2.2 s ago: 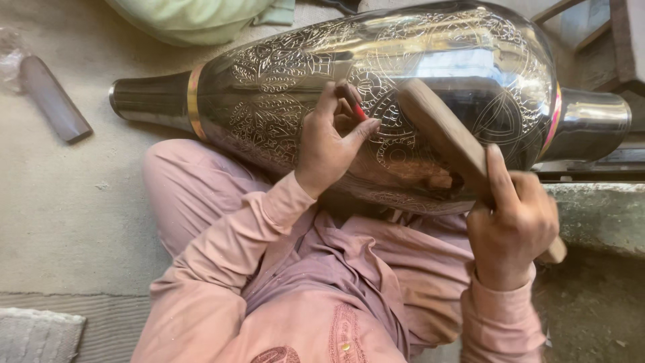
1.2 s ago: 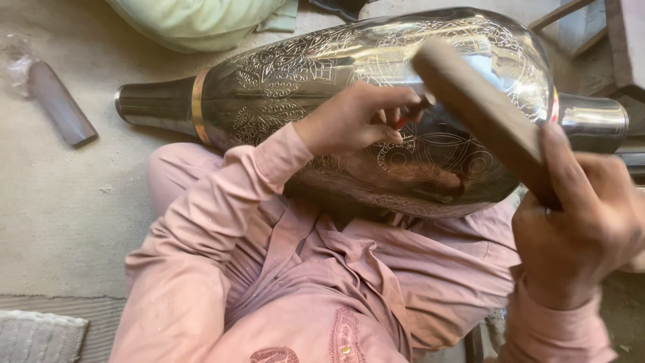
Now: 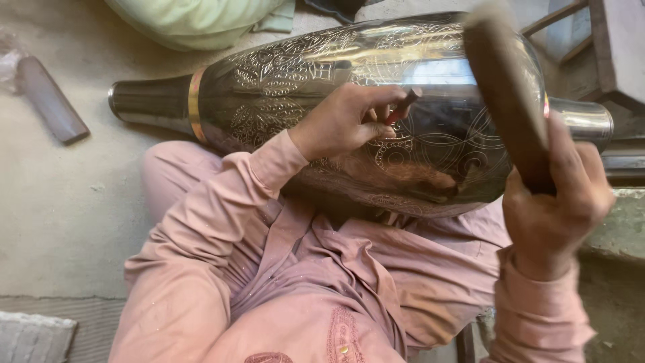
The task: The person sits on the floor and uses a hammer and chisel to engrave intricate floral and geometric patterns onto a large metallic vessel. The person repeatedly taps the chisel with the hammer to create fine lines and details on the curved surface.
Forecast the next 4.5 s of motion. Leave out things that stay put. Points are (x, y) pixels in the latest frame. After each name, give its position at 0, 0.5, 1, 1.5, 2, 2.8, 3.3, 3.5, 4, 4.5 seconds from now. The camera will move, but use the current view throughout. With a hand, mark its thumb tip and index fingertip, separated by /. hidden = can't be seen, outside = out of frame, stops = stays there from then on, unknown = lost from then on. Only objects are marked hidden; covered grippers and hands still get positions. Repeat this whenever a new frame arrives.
wooden mallet stick: (516, 111) (436, 106) (398, 89) (406, 80) (510, 115) (541, 144) (427, 95) (439, 154) (491, 206) (488, 156)
small chisel with red band: (400, 108) (351, 113) (345, 115) (342, 110) (409, 108) (411, 111) (355, 107) (375, 118) (428, 147) (404, 121)
left hand: (395, 132)/(409, 109) (373, 125)/(356, 112) (368, 125)/(350, 113) (368, 119)/(347, 108) (401, 128)/(421, 106) (398, 127)/(419, 111) (375, 123)/(364, 110) (381, 134)/(378, 113) (402, 157)/(446, 145) (399, 143)/(413, 116)
right hand: (542, 169)/(540, 129) (446, 100)/(432, 66) (419, 91)/(395, 59) (434, 71)/(402, 38) (558, 168)/(554, 126) (525, 173)/(552, 148) (483, 112)/(463, 85) (483, 167)/(484, 138) (466, 233)/(500, 214) (535, 190)/(528, 158)

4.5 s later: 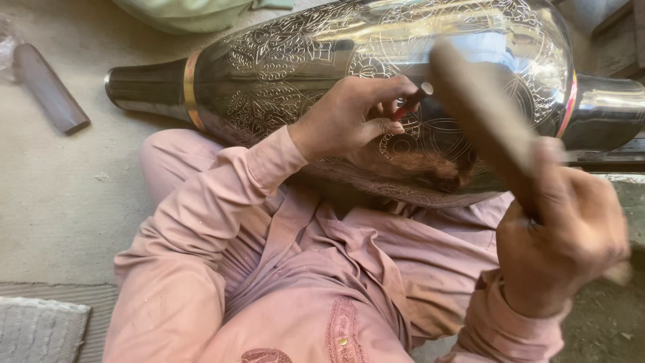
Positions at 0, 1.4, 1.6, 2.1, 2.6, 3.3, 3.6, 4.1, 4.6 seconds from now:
wooden mallet stick: (504, 141) (456, 215) (483, 199) (476, 199) (493, 110) (509, 206) (476, 206) (516, 89) (418, 114)
small chisel with red band: (410, 103) (420, 177) (434, 134) (428, 156) (379, 95) (426, 152) (423, 157) (390, 96) (351, 116)
left hand: (404, 127)/(420, 97) (403, 162)/(404, 170) (394, 149)/(454, 137) (404, 147)/(440, 158) (391, 120)/(389, 88) (394, 144)/(431, 151) (393, 145)/(419, 157) (390, 119)/(398, 92) (372, 126)/(360, 109)
right hand: (556, 179)/(550, 143) (452, 228)/(476, 226) (443, 225)/(480, 205) (470, 224)/(511, 216) (548, 149)/(552, 120) (487, 219)/(515, 208) (473, 233)/(503, 218) (563, 148)/(563, 110) (471, 126)/(435, 88)

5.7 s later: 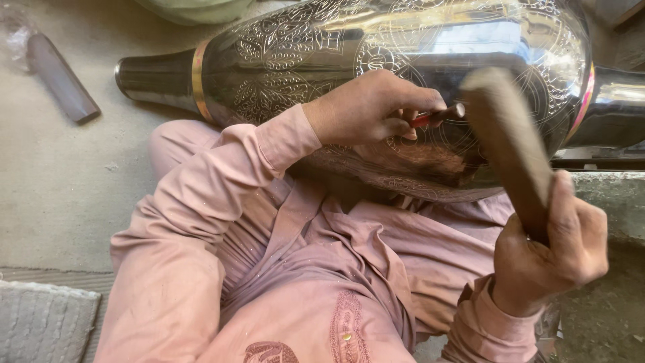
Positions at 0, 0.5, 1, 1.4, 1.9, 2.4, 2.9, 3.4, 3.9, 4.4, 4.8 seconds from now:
wooden mallet stick: (516, 159) (507, 204) (485, 207) (514, 141) (418, 88) (468, 116) (515, 149) (532, 160) (556, 125) (503, 164) (504, 189)
small chisel with red band: (433, 117) (437, 156) (435, 164) (421, 105) (364, 106) (384, 106) (426, 112) (434, 116) (405, 100) (426, 127) (434, 142)
left hand: (416, 131)/(446, 111) (409, 148)/(433, 155) (404, 148)/(423, 162) (408, 125)/(427, 108) (385, 121)/(372, 107) (397, 117)/(390, 99) (410, 128)/(444, 99) (415, 126)/(449, 109) (405, 124)/(418, 87) (414, 134)/(446, 123) (414, 143)/(442, 141)
right hand: (544, 211)/(562, 180) (486, 224)/(518, 219) (475, 227)/(510, 217) (550, 193)/(567, 163) (509, 104)/(461, 63) (551, 162)/(526, 115) (557, 221)/(570, 170) (538, 216)/(565, 179) (572, 198)/(587, 147) (540, 202)/(554, 179) (509, 213)/(534, 197)

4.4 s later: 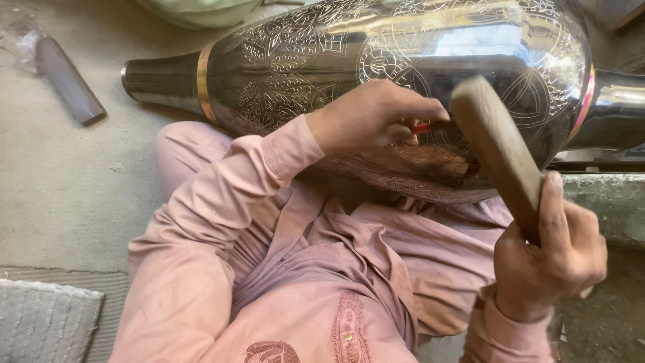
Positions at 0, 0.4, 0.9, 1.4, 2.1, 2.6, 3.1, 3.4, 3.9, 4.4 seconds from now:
wooden mallet stick: (506, 163) (507, 188) (502, 146) (483, 178) (446, 222) (445, 220) (543, 182) (559, 165) (568, 161) (550, 188)
small chisel with red band: (429, 127) (438, 141) (411, 114) (438, 148) hidden hidden (419, 107) (435, 126) (462, 125) (462, 141)
left hand: (418, 134)/(450, 122) (417, 143)/(446, 140) (407, 133)/(420, 106) (425, 143)/(440, 142) (383, 219)/(404, 213) (412, 186)/(412, 183) (434, 133)/(426, 104) (446, 143)/(449, 116) (460, 149)/(479, 113) (459, 156)/(494, 114)
right hand: (543, 201)/(557, 178) (512, 213)/(538, 196) (554, 194)/(547, 156) (486, 206)/(500, 193) (395, 226)/(408, 209) (397, 231)/(415, 219) (561, 224)/(603, 207) (612, 204)/(607, 168) (599, 242)/(611, 194) (592, 268)/(614, 227)

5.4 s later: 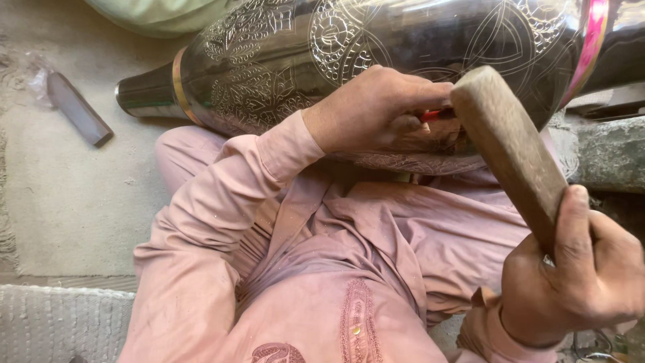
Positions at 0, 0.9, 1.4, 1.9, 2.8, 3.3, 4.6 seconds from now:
wooden mallet stick: (519, 166) (550, 211) (501, 180) (553, 100) (439, 106) (421, 137) (553, 73)
small chisel with red band: (435, 115) (444, 136) (442, 146) (401, 75) hidden hidden (410, 65)
left hand: (425, 127)/(465, 94) (429, 144)/(469, 127) (426, 147)/(451, 142) (416, 102)/(405, 74) (403, 108)/(394, 90) (396, 119)/(386, 109) (419, 96)/(413, 47)
right hand: (567, 235)/(582, 204) (521, 222)/(552, 201) (507, 208)/(537, 191) (614, 151)/(631, 99) (545, 158)/(500, 101) (504, 166)/(443, 115) outside/(635, 70)

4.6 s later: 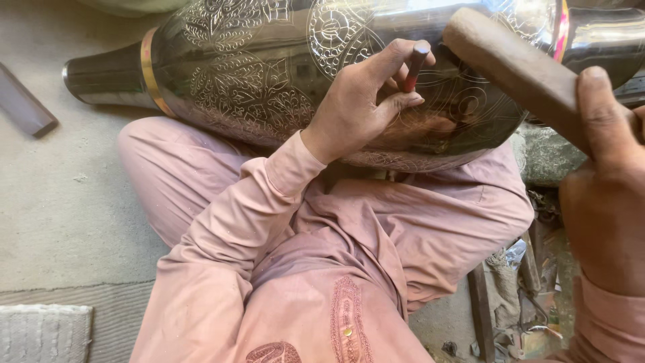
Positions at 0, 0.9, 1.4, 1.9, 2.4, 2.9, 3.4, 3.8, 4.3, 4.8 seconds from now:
wooden mallet stick: (539, 86) (512, 113) (528, 173) (531, 141) (455, 130) (533, 164) (501, 226) (506, 134) (475, 140) (511, 155)
small chisel with red band: (414, 69) (410, 87) (472, 135) (403, 82) (430, 97) (459, 114) (453, 167) (390, 99) (428, 118) (471, 138)
left hand: (418, 98)/(422, 52) (421, 105)/(427, 58) (440, 136)/(493, 132) (423, 103)/(420, 71) (400, 110)/(398, 93) (447, 134)/(473, 104) (434, 151)/(445, 157) (410, 116)/(399, 104) (398, 116)/(395, 94) (444, 141)/(486, 134)
right hand: (614, 133)/(609, 88) (593, 177)/(590, 134) (485, 211)/(536, 192) (543, 202)/(570, 166) (538, 176)/(509, 139) (560, 224)/(584, 190) (467, 223)/(516, 227) (576, 185)/(608, 153) (525, 169)/(495, 124) (498, 198)/(540, 172)

